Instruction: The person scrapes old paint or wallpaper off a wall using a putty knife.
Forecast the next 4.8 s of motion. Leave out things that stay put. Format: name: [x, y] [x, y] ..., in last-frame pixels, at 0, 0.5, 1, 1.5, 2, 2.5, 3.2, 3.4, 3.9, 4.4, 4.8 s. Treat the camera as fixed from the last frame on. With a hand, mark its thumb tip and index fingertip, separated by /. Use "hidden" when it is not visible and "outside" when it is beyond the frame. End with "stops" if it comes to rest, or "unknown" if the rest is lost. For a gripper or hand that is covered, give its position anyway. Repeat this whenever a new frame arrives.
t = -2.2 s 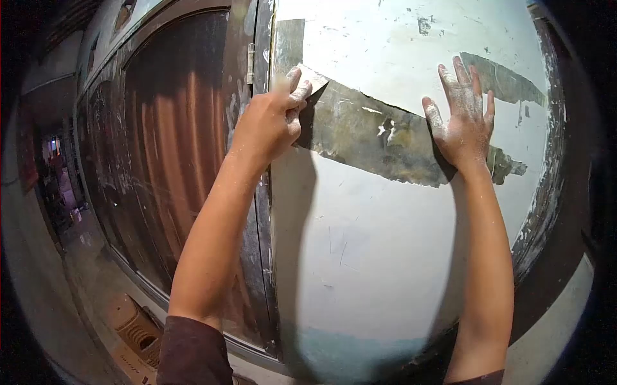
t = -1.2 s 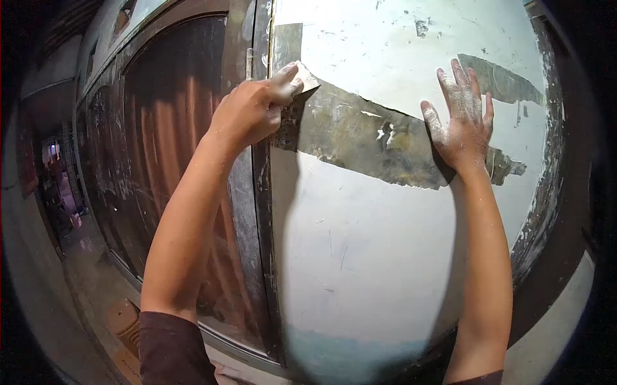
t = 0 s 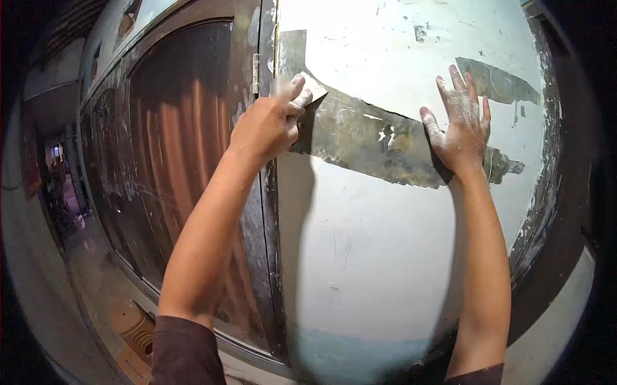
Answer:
putty knife: [305, 92] [309, 94] [314, 96] [321, 101] [329, 105] [338, 108] [357, 114] [359, 116] [379, 122] [388, 126] [400, 130]
left hand: [285, 121]/[308, 95] [299, 122]/[311, 107] [302, 126]/[316, 106] [306, 134]/[322, 104] [319, 137]/[330, 114] [327, 146]/[336, 120] [345, 149]/[351, 132] [351, 146]/[355, 136] [374, 155]/[375, 141] [381, 158]/[385, 142] [394, 158]/[397, 141]
right hand: [427, 109]/[440, 79] [428, 109]/[440, 78] [426, 109]/[439, 81] [429, 110]/[440, 82] [461, 110]/[462, 80] [460, 114]/[465, 84] stops

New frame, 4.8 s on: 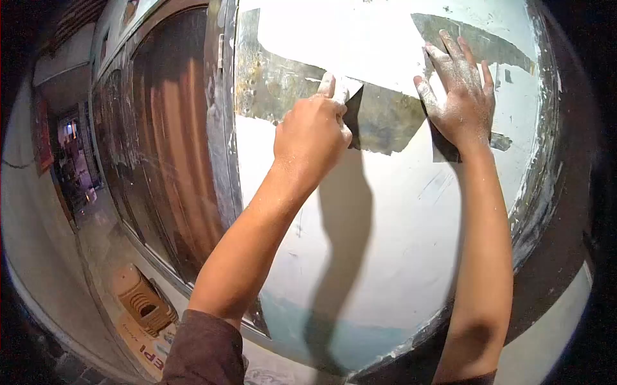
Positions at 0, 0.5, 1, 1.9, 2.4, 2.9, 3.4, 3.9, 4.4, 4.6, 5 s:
putty knife: [342, 90] [343, 91] [336, 88] [304, 80] [293, 74] [286, 73] [277, 72] [271, 67] [254, 62] [242, 64] [244, 57]
left hand: [333, 118]/[341, 103] [332, 122]/[340, 110] [322, 122]/[336, 98] [290, 111]/[305, 88] [278, 105]/[290, 87] [270, 102]/[286, 72] [253, 104]/[274, 76] [243, 100]/[266, 75] [236, 89]/[256, 60] [231, 89]/[243, 60] [240, 82]/[247, 64]

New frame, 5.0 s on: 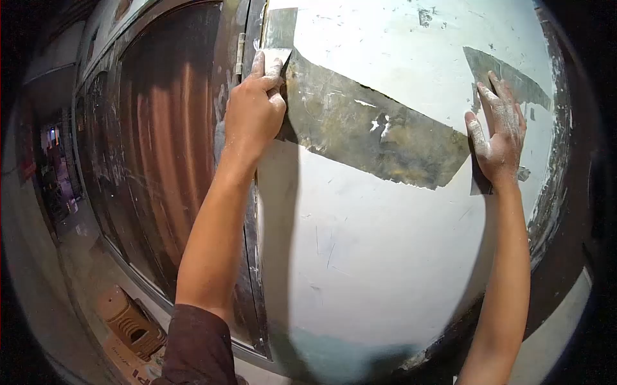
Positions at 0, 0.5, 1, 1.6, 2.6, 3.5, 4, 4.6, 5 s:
putty knife: [274, 64] [277, 58] [278, 58] [278, 57] [279, 46] [279, 38] [280, 30] [281, 21] [283, 20]
left hand: [269, 94]/[275, 73] [271, 91]/[277, 77] [271, 89]/[275, 72] [274, 88]/[278, 75] [277, 75]/[282, 70] [276, 67]/[281, 63] [280, 55]/[284, 51] [283, 48]/[285, 44] [283, 47]/[289, 44]

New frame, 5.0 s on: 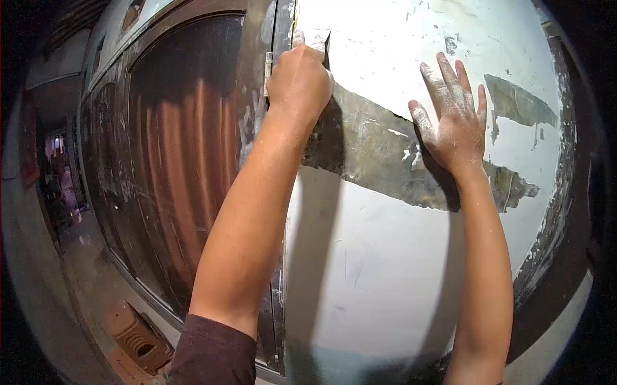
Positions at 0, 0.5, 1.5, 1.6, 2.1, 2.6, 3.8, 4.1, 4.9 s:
putty knife: [313, 41] [307, 86] [310, 84] [311, 81] [312, 69] [314, 57] [311, 87] [313, 81] [314, 65]
left hand: [314, 70]/[318, 66] [308, 126]/[311, 112] [310, 117]/[315, 109] [312, 113]/[316, 107] [314, 100]/[317, 96] [314, 86]/[317, 83] [309, 127]/[312, 111] [313, 119]/[315, 106] [314, 95]/[316, 95]

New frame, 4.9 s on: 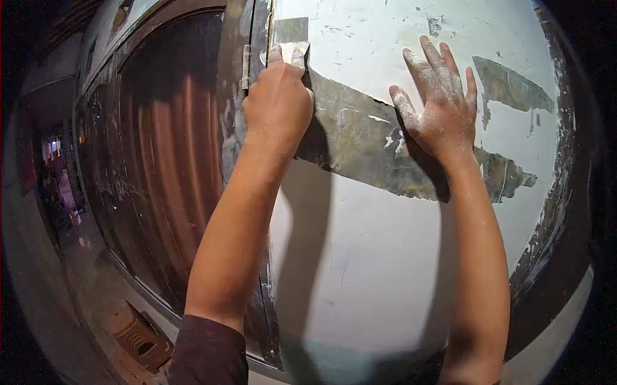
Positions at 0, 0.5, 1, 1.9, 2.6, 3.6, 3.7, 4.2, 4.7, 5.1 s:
putty knife: [290, 55] [290, 38] [291, 26] [292, 75] [293, 51] [291, 37] [288, 52] [294, 83] [294, 65] [295, 53]
left hand: [291, 85]/[294, 85] [295, 65]/[298, 66] [292, 58]/[295, 56] [294, 110]/[298, 103] [297, 84]/[299, 81] [292, 67]/[296, 67] [291, 86]/[291, 83] [296, 120]/[297, 111] [298, 99]/[299, 102] [298, 82]/[300, 84]

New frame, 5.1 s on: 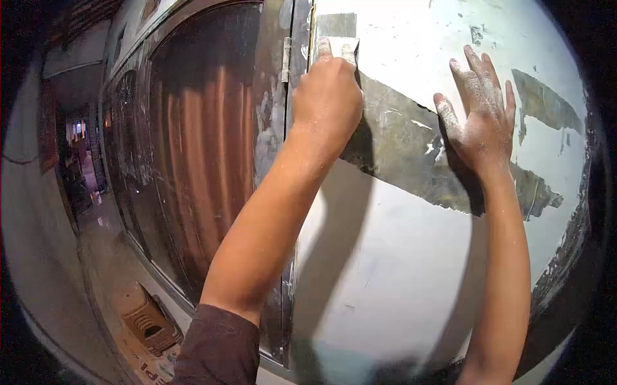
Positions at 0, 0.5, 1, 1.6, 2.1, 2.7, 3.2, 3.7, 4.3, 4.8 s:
putty knife: [338, 49] [340, 31] [334, 51] [338, 77] [339, 54] [343, 26] [336, 94] [341, 74] [344, 48] [344, 25]
left hand: [341, 79]/[342, 82] [343, 60]/[345, 62] [332, 86]/[337, 82] [339, 111]/[342, 108] [342, 89]/[345, 87] [349, 59]/[350, 60] [335, 138]/[338, 123] [343, 109]/[345, 105] [345, 78]/[348, 76] [346, 57]/[347, 50]

